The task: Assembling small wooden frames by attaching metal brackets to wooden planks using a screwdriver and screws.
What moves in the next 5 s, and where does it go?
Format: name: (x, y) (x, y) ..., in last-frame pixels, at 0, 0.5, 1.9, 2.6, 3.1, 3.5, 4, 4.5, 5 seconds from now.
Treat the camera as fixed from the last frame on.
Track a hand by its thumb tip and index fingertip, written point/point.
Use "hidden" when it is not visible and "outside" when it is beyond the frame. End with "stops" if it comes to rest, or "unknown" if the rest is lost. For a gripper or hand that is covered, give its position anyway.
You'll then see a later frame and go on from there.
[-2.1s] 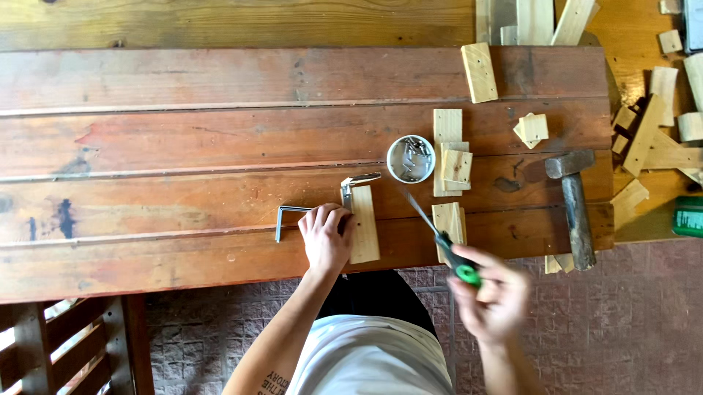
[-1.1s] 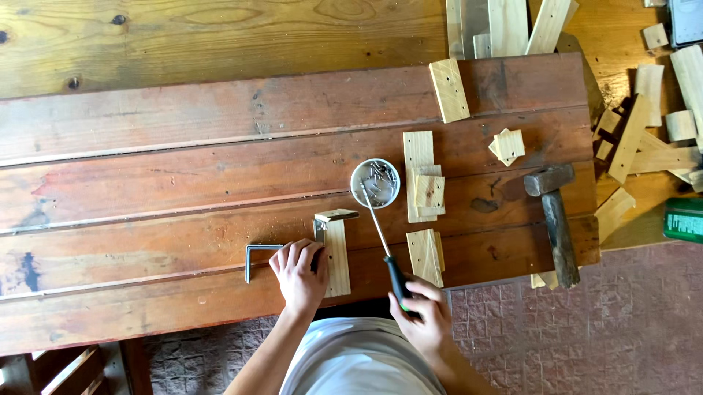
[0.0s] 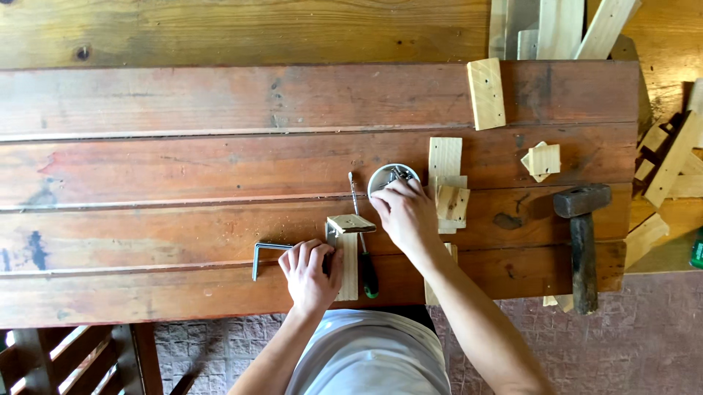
screwdriver with green and black handle: (361, 238) (361, 238) (361, 238) (401, 242) (362, 295) (350, 283) (330, 285) stops
small metal screw: hidden (385, 199) hidden (324, 233) stops
left hand: (343, 251)/(334, 251) (339, 251)/(330, 250) (326, 249)/(329, 226) (328, 236)/(326, 230) (329, 235)/(327, 227) stops
right hand: (371, 202)/(373, 201) (380, 209)/(380, 211) (345, 246)/(331, 239) (401, 276)/(420, 261) (365, 327)/(383, 301) (352, 309)/(364, 283) (368, 320)/(349, 302) (338, 320)/(349, 314) (337, 319)/(351, 311)

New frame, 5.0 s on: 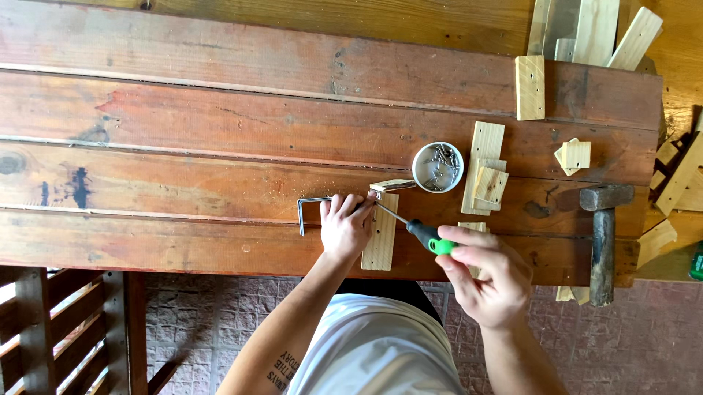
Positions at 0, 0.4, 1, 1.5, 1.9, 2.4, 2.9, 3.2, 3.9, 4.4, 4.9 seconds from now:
screwdriver with green and black handle: (414, 227) (414, 227) (413, 231) (417, 228) (415, 227) (459, 237) (429, 223) (403, 208) (419, 193) stops
L-shaped wooden frame with bracket: (381, 222) (381, 222) (381, 222) (381, 222) (381, 222) (381, 222) (381, 222) (381, 222) (395, 223) (410, 219) (364, 206)
left hand: (375, 207)/(378, 197) (375, 206)/(378, 197) (375, 205)/(378, 197) (375, 206)/(378, 198) (376, 207)/(377, 198) (377, 209)/(376, 198) (369, 208)/(371, 200) (369, 238)/(360, 219) (391, 247)/(375, 222) (384, 240)/(386, 223) (334, 232)/(346, 216)
right hand: (427, 253)/(442, 245) (427, 250)/(441, 241) (429, 254)/(442, 252) (405, 253)/(448, 234) (419, 253)/(439, 227) (458, 259)/(494, 246) (417, 260)/(441, 259) (410, 250)/(421, 235) (420, 211)/(419, 204) (436, 239)/(443, 230) (400, 231)/(400, 217)

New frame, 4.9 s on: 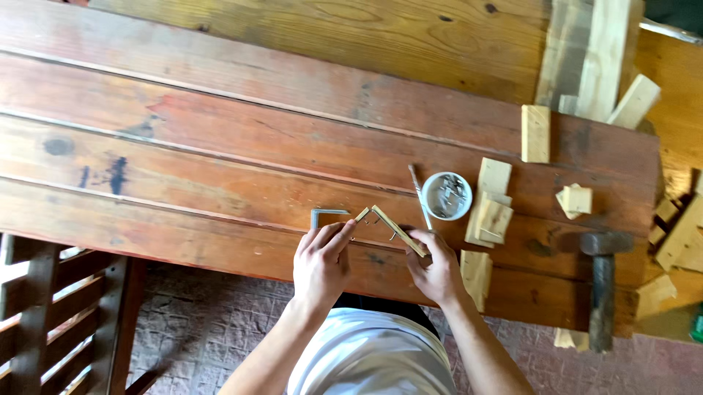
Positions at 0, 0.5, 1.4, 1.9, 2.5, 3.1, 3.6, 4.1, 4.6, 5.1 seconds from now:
L-shaped wooden frame with bracket: (376, 219) (289, 163) (272, 134) (265, 141) stops
small square wooden piece: (494, 217) (494, 217) (494, 217) (494, 217) (502, 216) (457, 220) (395, 212) stops
short rectangular wooden plank: (475, 276) (475, 276) (475, 276) (475, 276) (475, 276) (475, 276) (475, 276) (476, 277) (473, 267) (410, 258)
left hand: (345, 240)/(358, 226) (263, 184)/(273, 170) (250, 168)/(247, 143) (332, 227)/(339, 204) (493, 249)/(490, 222) (455, 248)/(444, 215) (396, 244)/(385, 214) (468, 300)/(463, 277) (459, 295)/(449, 263) (413, 270)/(399, 242)
right hand: (407, 248)/(408, 234) (323, 181)/(323, 171) (323, 169)/(329, 148) (382, 219)/(391, 205) (503, 247)/(516, 233) (476, 246)/(477, 233) (415, 247)/(417, 230) (493, 285)/(495, 278) (482, 282)/(481, 272) (420, 266)/(424, 250)

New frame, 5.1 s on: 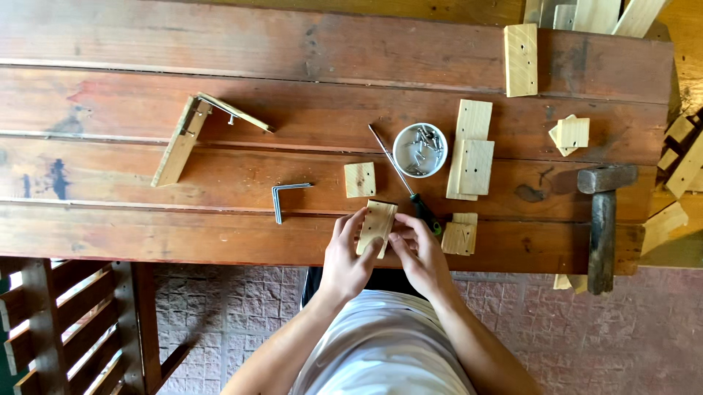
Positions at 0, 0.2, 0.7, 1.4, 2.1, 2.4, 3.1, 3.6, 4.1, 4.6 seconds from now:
metal L-bracket: (279, 191) (279, 191) (279, 191) (279, 191) (279, 191) (279, 191) (286, 216) (348, 210) (357, 210) (360, 210)
left hand: (382, 241)/(367, 211) (376, 245)/(361, 215) (357, 233)/(347, 208) (359, 202)/(344, 175) (326, 209)/(312, 177) (280, 224)/(262, 202) (291, 248)/(278, 218) (319, 245)/(320, 231) (365, 239)/(364, 218) (367, 237)/(366, 214)
right hand: (390, 235)/(396, 216) (387, 236)/(392, 219) (383, 230)/(387, 207) (372, 191)/(385, 172) (374, 206)/(385, 186) (323, 210)/(328, 188) (314, 220)/(311, 216) (357, 203)/(351, 200) (363, 203)/(357, 197) (425, 168)/(418, 165)

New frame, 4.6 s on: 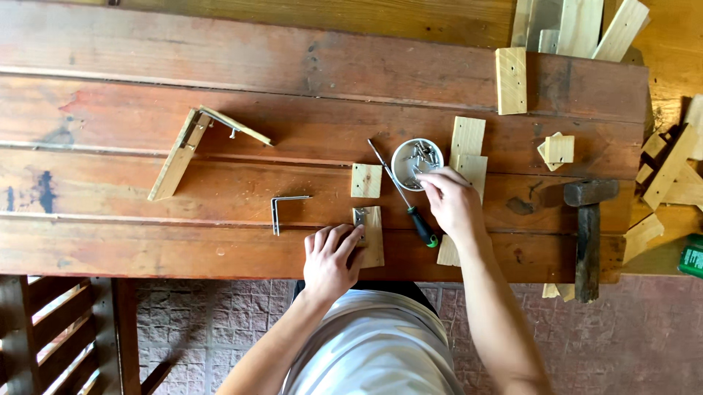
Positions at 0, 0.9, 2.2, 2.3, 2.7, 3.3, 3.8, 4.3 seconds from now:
screwdriver with green and black handle: (403, 196) (403, 196) (409, 210) (418, 217) (447, 347) (424, 348) (403, 370) (401, 369)
small metal screw: (416, 172) (362, 235) hidden hidden (365, 237) (364, 237) (360, 259) (359, 258)
right hand: (423, 182)/(416, 179) (373, 241)/(371, 240) (411, 234)/(424, 220) (418, 235)/(434, 223) (452, 292)/(483, 265) (435, 295)/(458, 272) (419, 304)/(440, 295) (418, 304)/(436, 298)

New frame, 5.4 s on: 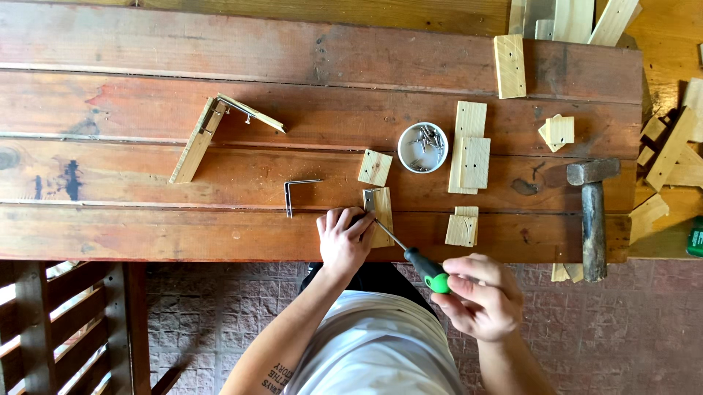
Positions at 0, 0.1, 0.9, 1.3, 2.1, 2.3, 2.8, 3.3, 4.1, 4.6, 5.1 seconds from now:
screwdriver with green and black handle: (411, 253) (413, 253) (413, 243) (409, 246) (411, 243) (413, 244) (452, 213) (406, 198) (405, 175) stops
right hand: (429, 291)/(436, 276) (428, 289)/(441, 277) (425, 274)/(428, 253) (420, 275)/(433, 259) (398, 260)/(436, 246) (393, 261)/(439, 249) (434, 239)/(479, 238) (400, 241)/(417, 226) (412, 190)/(411, 192) (386, 211)/(384, 210) (383, 210)/(384, 209)

